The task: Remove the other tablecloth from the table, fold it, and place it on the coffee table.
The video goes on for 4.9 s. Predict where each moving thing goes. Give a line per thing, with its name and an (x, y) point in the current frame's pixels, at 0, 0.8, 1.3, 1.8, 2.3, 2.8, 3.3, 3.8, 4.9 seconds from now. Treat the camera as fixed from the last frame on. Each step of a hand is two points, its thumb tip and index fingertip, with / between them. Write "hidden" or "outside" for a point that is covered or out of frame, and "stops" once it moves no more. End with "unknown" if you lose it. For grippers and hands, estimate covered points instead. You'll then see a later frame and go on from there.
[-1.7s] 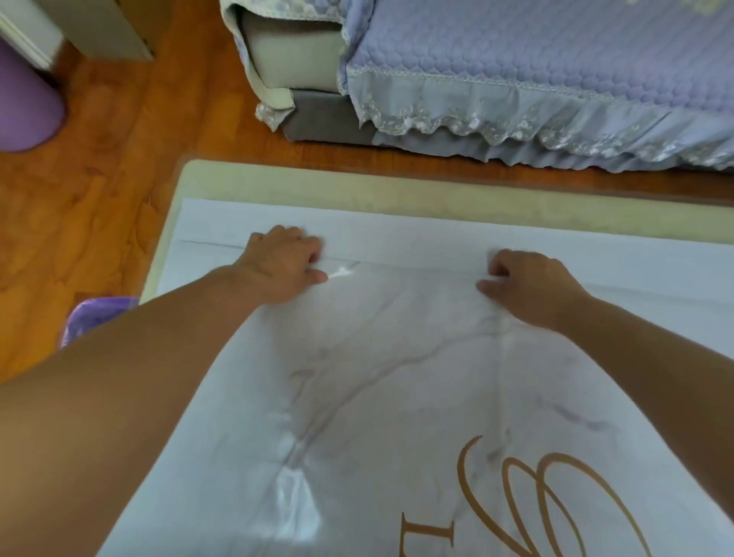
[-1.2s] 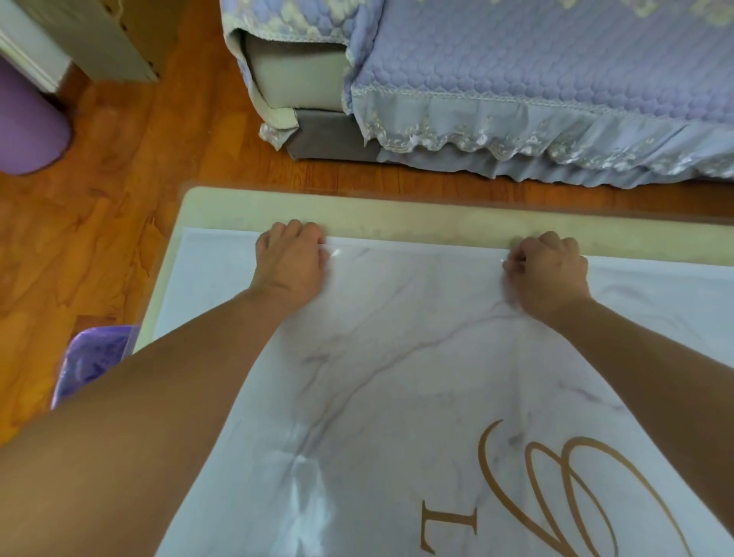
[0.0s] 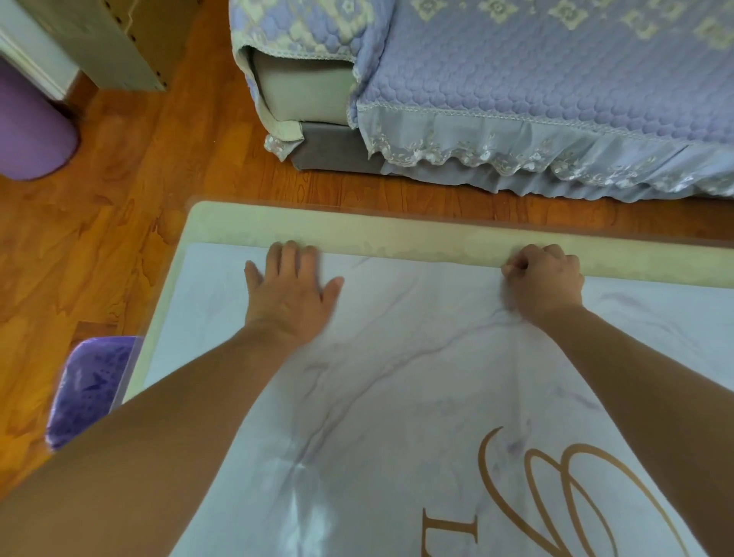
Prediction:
white marble-pattern tablecloth with gold lettering: (436, 413) (505, 434) (605, 451) (684, 450) (674, 452) (685, 453) (697, 453) (694, 455) (682, 453)
left hand: (334, 275)/(309, 253) (480, 346)/(451, 303) (620, 383)/(583, 297) (627, 389)/(642, 284) (643, 393)/(638, 284) (667, 383)/(675, 276) (678, 387)/(696, 273) (675, 386)/(672, 292) (676, 387)/(681, 286)
right hand: (514, 262)/(514, 267) (582, 283)/(604, 274) outside outside outside outside outside outside outside

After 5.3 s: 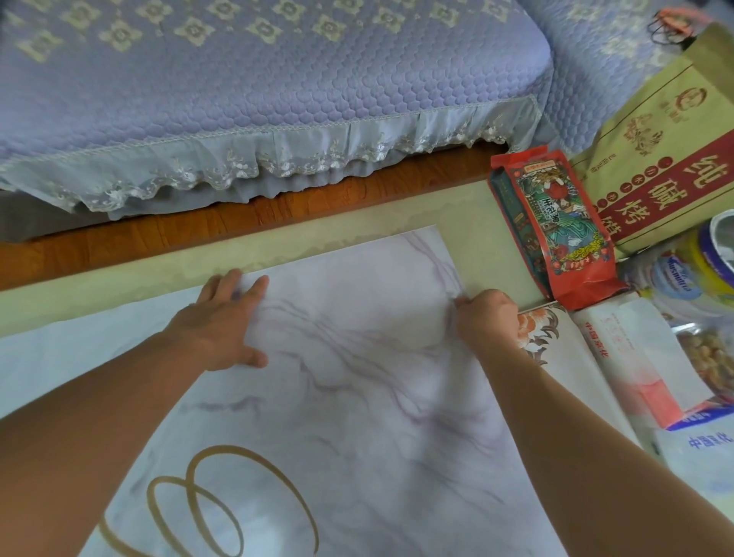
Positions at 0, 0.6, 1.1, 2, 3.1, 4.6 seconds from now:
white marble-pattern tablecloth with gold lettering: (292, 413) (196, 492) (145, 546) (197, 531) (154, 548) outside
left hand: (270, 358)/(262, 269) outside outside outside outside outside
right hand: (466, 297)/(479, 308) (318, 537)/(308, 488) outside (443, 541)/(450, 512) outside/(388, 551) outside

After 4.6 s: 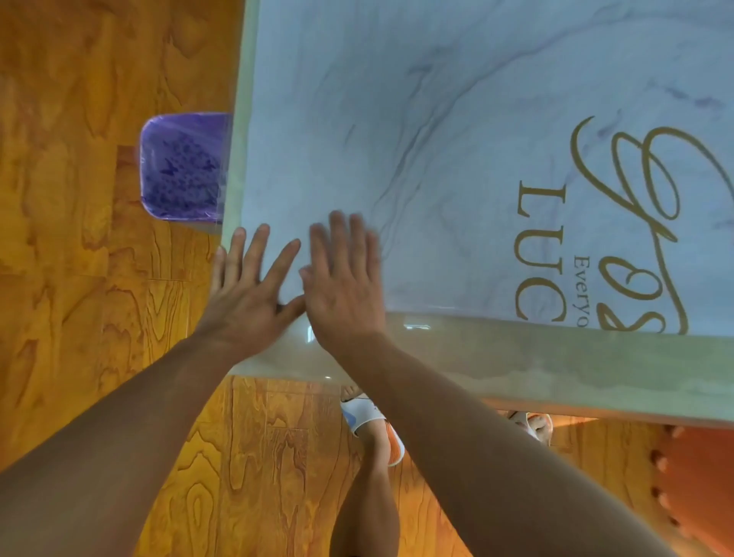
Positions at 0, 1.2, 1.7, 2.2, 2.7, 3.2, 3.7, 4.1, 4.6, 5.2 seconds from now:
white marble-pattern tablecloth with gold lettering: (516, 149) (572, 140) (550, 152) (559, 147) outside outside outside outside outside (668, 227)
left hand: (309, 294)/(291, 237) (277, 241)/(281, 246) (372, 283)/(381, 285) (229, 274)/(238, 273) outside outside (658, 335)/(617, 304) (643, 321)/(624, 310) (566, 351)/(563, 328) (493, 371)/(490, 371)
right hand: (311, 267)/(325, 225) (539, 304)/(561, 252) (539, 304)/(558, 252) (542, 303)/(561, 252) (610, 268)/(582, 245) outside outside outside outside outside

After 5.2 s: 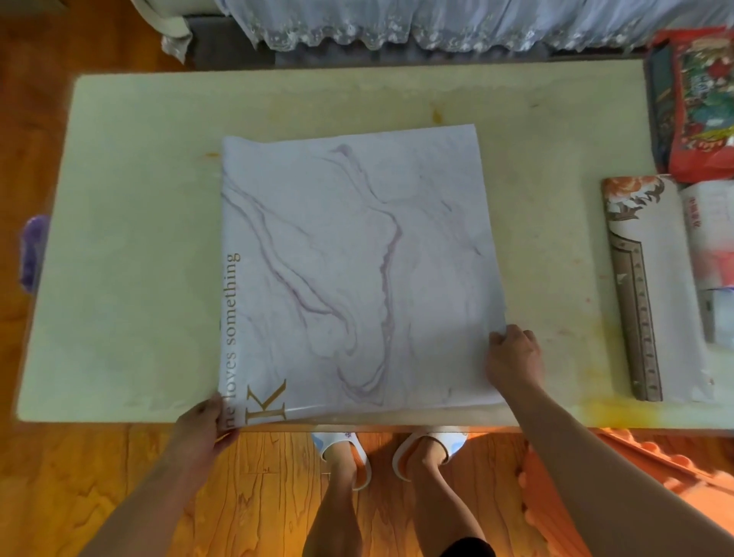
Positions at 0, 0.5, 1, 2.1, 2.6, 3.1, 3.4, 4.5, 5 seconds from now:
white marble-pattern tablecloth with gold lettering: (359, 276) (358, 274) (357, 270) (354, 269) (343, 272) (355, 276) (363, 273) (365, 270) (356, 271)
left hand: (219, 399)/(232, 400) (264, 388)/(251, 351) (286, 374)/(257, 339) (297, 381)/(265, 339) (427, 430)/(432, 386) (421, 436)/(429, 388) (435, 427)/(461, 392) (381, 436)/(423, 381) (391, 423)/(433, 377)
right hand: (503, 335)/(503, 335) (497, 340)/(494, 343) (500, 327)/(494, 332) (506, 361)/(510, 359) (510, 393)/(514, 408) (492, 404)/(493, 404) (506, 397)/(508, 403) (519, 390)/(524, 396) (507, 376)/(509, 367)

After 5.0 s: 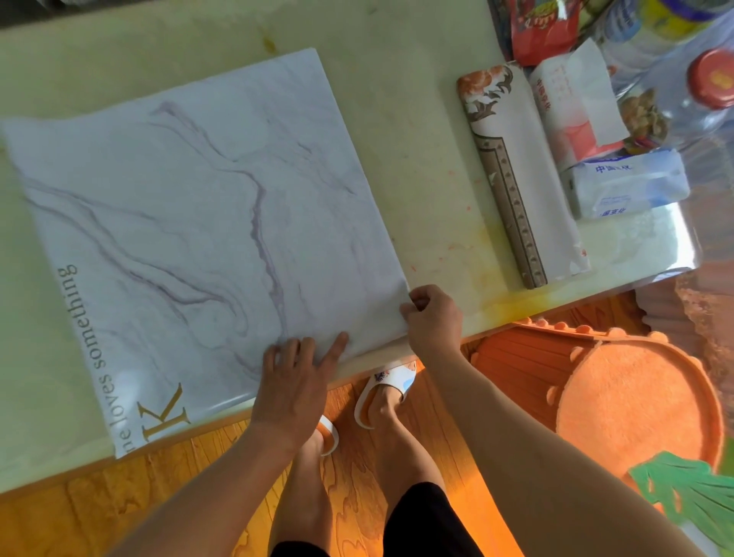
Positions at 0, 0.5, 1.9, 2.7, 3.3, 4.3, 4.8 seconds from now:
left hand: (309, 387)/(337, 329) (291, 385)/(285, 334) (283, 388)/(283, 337) (319, 389)/(282, 332) (294, 408)/(284, 339) (303, 400)/(287, 337) (186, 439)/(155, 392)
right hand: (408, 305)/(409, 295) (411, 297)/(411, 294) (410, 307)/(409, 305) (289, 337)/(285, 311) (394, 306)/(398, 266) (422, 367)/(409, 323) (396, 379)/(399, 330)

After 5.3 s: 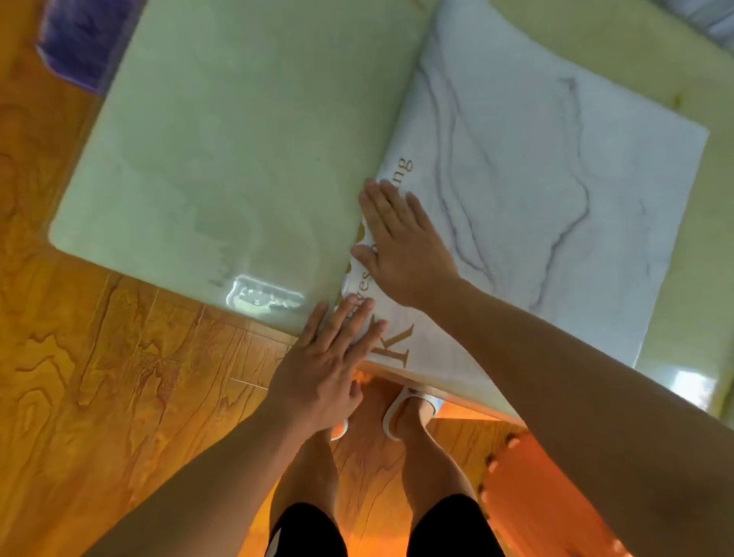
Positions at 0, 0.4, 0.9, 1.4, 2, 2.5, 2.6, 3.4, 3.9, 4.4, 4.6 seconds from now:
white marble-pattern tablecloth with gold lettering: (522, 212) (508, 224) (513, 206) (517, 219) (537, 228) (550, 216) (577, 162) (567, 141) (564, 136) (544, 137) (541, 138)
left hand: (357, 377)/(377, 314) (347, 377)/(374, 315) (400, 256)/(389, 210) (396, 235)/(385, 175) (359, 208)/(386, 177) (352, 218)/(388, 176) (377, 224)/(391, 171) (399, 116)/(382, 145) (391, 160)/(396, 119) outside (432, 22)/(440, 5)
right hand: (357, 244)/(370, 194) (394, 81)/(424, 33) (400, 55)/(429, 6) (410, 58)/(435, 16) (433, 374)/(437, 325) (511, 352)/(497, 328) (585, 269)/(583, 250) (544, 56)/(558, 60) (536, 49)/(540, 51) (546, 41)/(540, 45) (552, 46)/(553, 55)

